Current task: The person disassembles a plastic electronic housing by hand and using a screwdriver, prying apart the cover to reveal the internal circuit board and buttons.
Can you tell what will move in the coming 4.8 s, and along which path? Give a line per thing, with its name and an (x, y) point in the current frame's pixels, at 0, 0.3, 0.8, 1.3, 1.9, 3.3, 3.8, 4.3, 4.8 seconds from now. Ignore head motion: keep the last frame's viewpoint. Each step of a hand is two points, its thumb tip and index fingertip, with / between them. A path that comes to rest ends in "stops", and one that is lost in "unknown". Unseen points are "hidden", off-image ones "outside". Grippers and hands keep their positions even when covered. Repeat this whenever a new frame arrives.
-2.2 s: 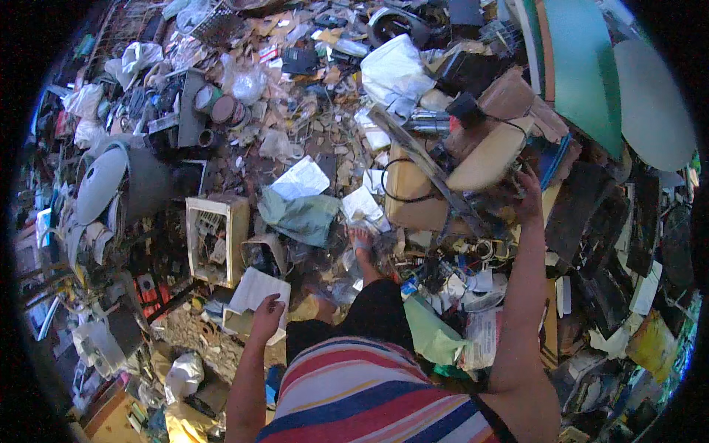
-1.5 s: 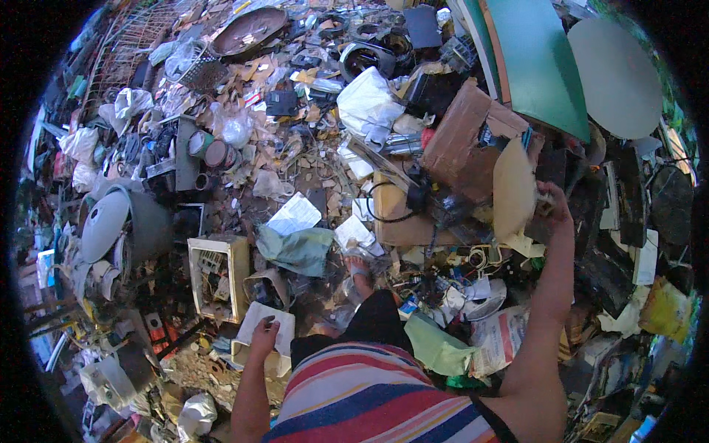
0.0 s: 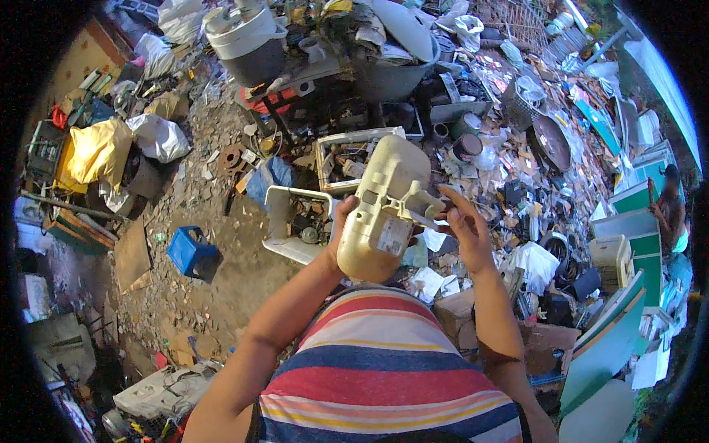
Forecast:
yellowed plastic electronic housing with mounting bracket: (383, 208) (348, 205) (314, 201) (259, 221) (165, 231) (138, 177) (159, 162) (196, 162) (228, 154)
left hand: (352, 191)/(402, 194) (313, 190)/(347, 192) (288, 208)/(312, 203) (238, 238)/(257, 227) (164, 263)/(143, 237) (130, 198)/(141, 191) (143, 169)/(158, 172) (184, 167)/(188, 169) (219, 163)/(220, 159)
right hand: (450, 212)/(443, 190) (366, 224)/(373, 201) (322, 217)/(326, 193) (279, 218)/(277, 194) (177, 239)/(181, 218) (133, 176)/(145, 177) (160, 159)/(165, 167) (205, 160)/(209, 170) (235, 196)/(245, 195)

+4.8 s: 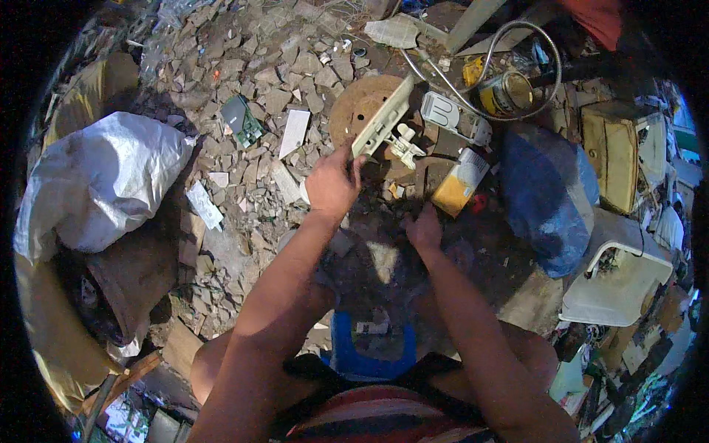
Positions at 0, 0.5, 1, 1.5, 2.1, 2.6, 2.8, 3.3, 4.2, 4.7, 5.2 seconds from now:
yellowed plastic electronic housing with mounting bracket: (383, 120) (386, 113) (392, 115) (391, 123) (398, 115) (394, 113) (400, 113) (393, 114) (461, 49) outside outside
rusty hammer: (428, 199) (475, 208) (423, 200) (423, 185) (463, 182) (461, 187) (460, 187) (457, 189) (410, 255) (393, 276) (393, 276)
left hand: (361, 160)/(351, 141) (363, 161)/(353, 133) (356, 158)/(360, 147) (362, 155)/(361, 149) (362, 156)/(364, 152) (360, 147)/(359, 145) (352, 134)/(351, 132) (346, 135)/(346, 132) (356, 154)/(336, 99) outside outside/(420, 416)
right hand: (406, 214)/(427, 202) (467, 210)/(470, 203) (419, 213)/(419, 207) (414, 197)/(423, 192) (455, 189)/(454, 185) (447, 199)/(454, 184) (443, 199)/(448, 184) (440, 200)/(442, 188) (540, 196)/(572, 153) (448, 409)/(525, 409) (437, 436)/(560, 400)

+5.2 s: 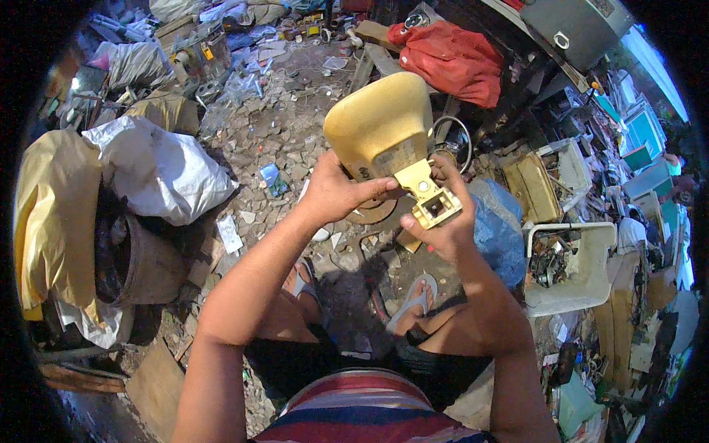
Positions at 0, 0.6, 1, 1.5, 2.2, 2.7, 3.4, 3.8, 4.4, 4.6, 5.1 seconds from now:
yellowed plastic electronic housing with mounting bracket: (380, 131) (380, 174) (371, 172) (376, 168) (381, 126) (416, 148) (406, 145) (397, 137) (383, 139) (382, 140) (373, 139)
left hand: (391, 191)/(379, 149) (394, 172)/(380, 161) (382, 155)/(373, 155) (391, 159)/(384, 160) (360, 156)/(355, 126) (354, 165)/(345, 130) (347, 152)/(340, 126) (288, 122)/(341, 103) (281, 122)/(326, 103) (281, 121)/(325, 104) (273, 117)/(321, 92)
right hand: (404, 222)/(434, 158) (433, 229)/(419, 182) (425, 185)/(434, 166) (436, 170)/(422, 180) (430, 173)/(396, 185) (437, 211)/(433, 185) (429, 212)/(434, 179) (417, 192)/(425, 171) (402, 188)/(410, 173) (402, 187)/(409, 172) (387, 250)/(426, 166)

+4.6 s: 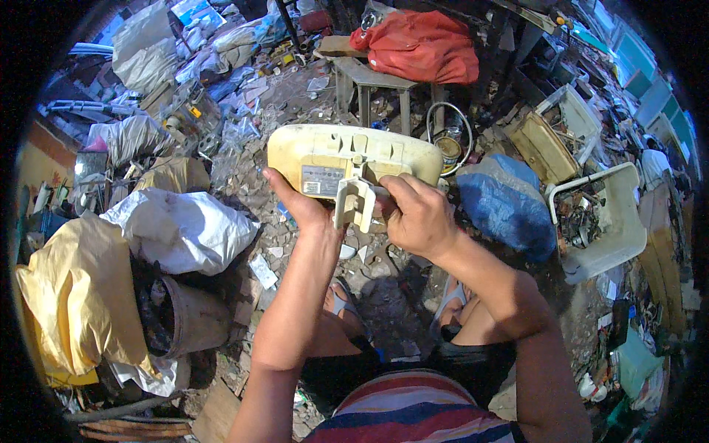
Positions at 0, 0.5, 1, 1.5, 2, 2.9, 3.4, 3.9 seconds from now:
yellowed plastic electronic housing with mounting bracket: (354, 159) (346, 162) (342, 169) (373, 161) (382, 162) (380, 173) (376, 176) (371, 179)
left hand: (260, 173)/(298, 141) (248, 174)/(287, 134) (249, 177)/(294, 139) (320, 171)/(361, 155) (399, 187)/(395, 197) (382, 188)/(388, 197) (392, 181)/(392, 199) (386, 188)/(397, 191)
right hand: (386, 199)/(387, 183) (380, 265)/(395, 175) (396, 267)/(393, 187) (413, 199)/(425, 162) (423, 195)/(428, 158) (410, 202)/(415, 167) stops

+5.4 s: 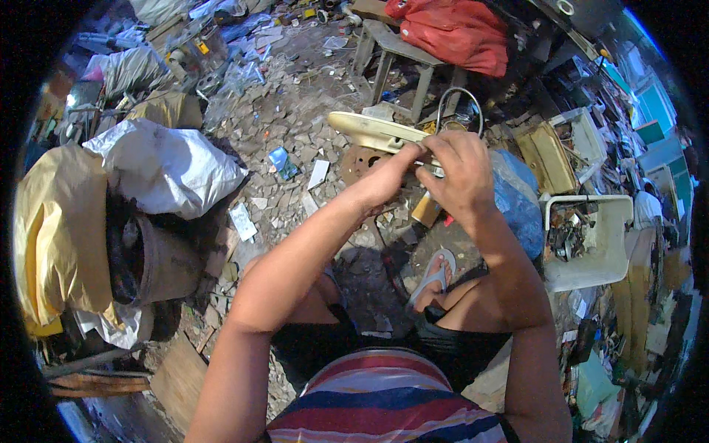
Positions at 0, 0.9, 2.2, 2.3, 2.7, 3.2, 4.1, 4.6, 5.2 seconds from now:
yellowed plastic electronic housing with mounting bracket: (390, 137) (393, 118) (409, 127) (403, 129) (402, 139) (400, 138) (445, 153) (442, 176) (358, 160)
left hand: (419, 145)/(431, 157) (429, 171)/(418, 156) (424, 171)/(420, 174) (424, 173)/(418, 177) (424, 175)/(417, 186) (403, 149)/(410, 161) (378, 137)/(388, 150) (405, 172)/(404, 146) (351, 184)/(343, 183)
right hand: (427, 170)/(430, 142) (430, 146)/(446, 122) (432, 154)/(451, 141) (430, 155)/(449, 140) (427, 158)/(444, 146) (467, 135)/(473, 125) (470, 171)/(467, 109) (458, 142)/(441, 118) (391, 240)/(403, 232)

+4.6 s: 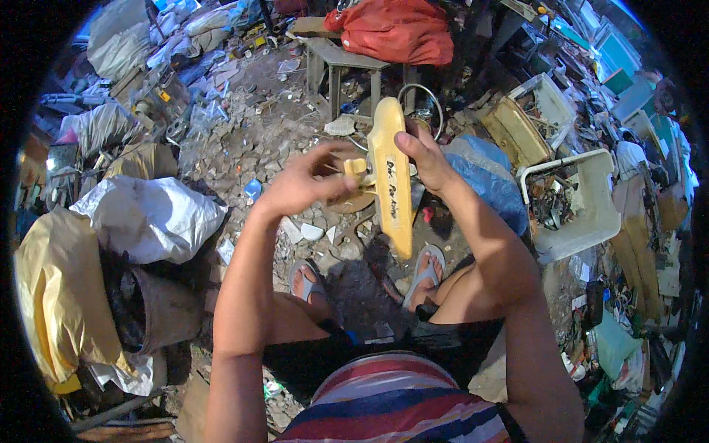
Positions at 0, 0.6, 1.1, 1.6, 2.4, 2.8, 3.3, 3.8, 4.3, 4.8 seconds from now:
yellowed plastic electronic housing with mounting bracket: (390, 177) (321, 178) (329, 176) (333, 172) (330, 176) (329, 174) (322, 170) (325, 168) (319, 162) (312, 174)
rusty hammer: (382, 272) (382, 272) (382, 262) (378, 180) (422, 111) (367, 178) (399, 216) (387, 192) (376, 193) (395, 237)
left hand: (351, 182)/(349, 157) (319, 203)/(311, 204) (330, 201)/(313, 195) (333, 194)/(318, 190) (326, 199)/(313, 192) (327, 199)/(314, 190) (324, 192)/(312, 189) (316, 191)/(303, 186) (319, 189)/(310, 185) (309, 198)/(297, 187)
right hand: (393, 141)/(379, 121) (373, 248)/(384, 237) (381, 281)/(393, 271) (373, 204)/(377, 199) (379, 153)/(382, 143) (364, 191)/(372, 183) (393, 226)/(402, 223) (383, 202)/(393, 199) (378, 207)/(385, 198) (390, 249)/(399, 239)

